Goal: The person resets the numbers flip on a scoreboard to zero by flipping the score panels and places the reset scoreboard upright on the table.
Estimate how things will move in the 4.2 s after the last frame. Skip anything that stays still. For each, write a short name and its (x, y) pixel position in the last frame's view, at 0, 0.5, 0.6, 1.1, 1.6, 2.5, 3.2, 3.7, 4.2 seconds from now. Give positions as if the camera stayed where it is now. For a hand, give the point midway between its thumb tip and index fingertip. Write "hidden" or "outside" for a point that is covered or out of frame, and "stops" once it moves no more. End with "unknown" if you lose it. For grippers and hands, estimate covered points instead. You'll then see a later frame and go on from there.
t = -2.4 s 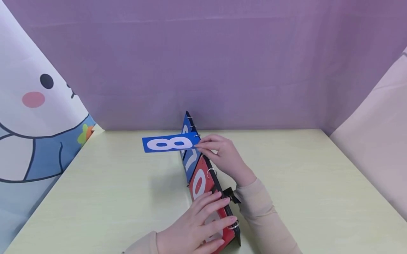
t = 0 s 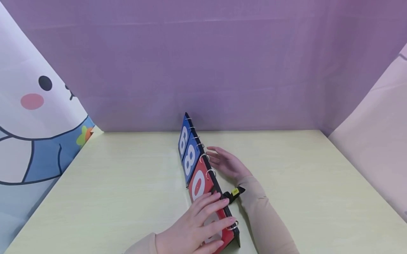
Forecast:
blue number card 8/9: hidden hidden hidden hidden hidden (213, 155) (213, 151) (214, 150) (219, 147)
right hand: (210, 149) (206, 154) (204, 156) (203, 159) (205, 162) (218, 153) (221, 151) (223, 148) (231, 143)

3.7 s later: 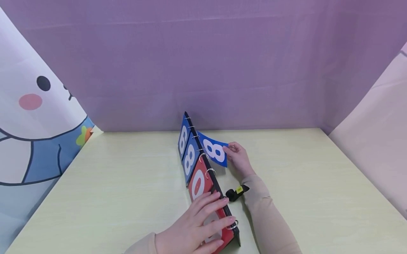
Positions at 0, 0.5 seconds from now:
right hand: (223, 147) (231, 142)

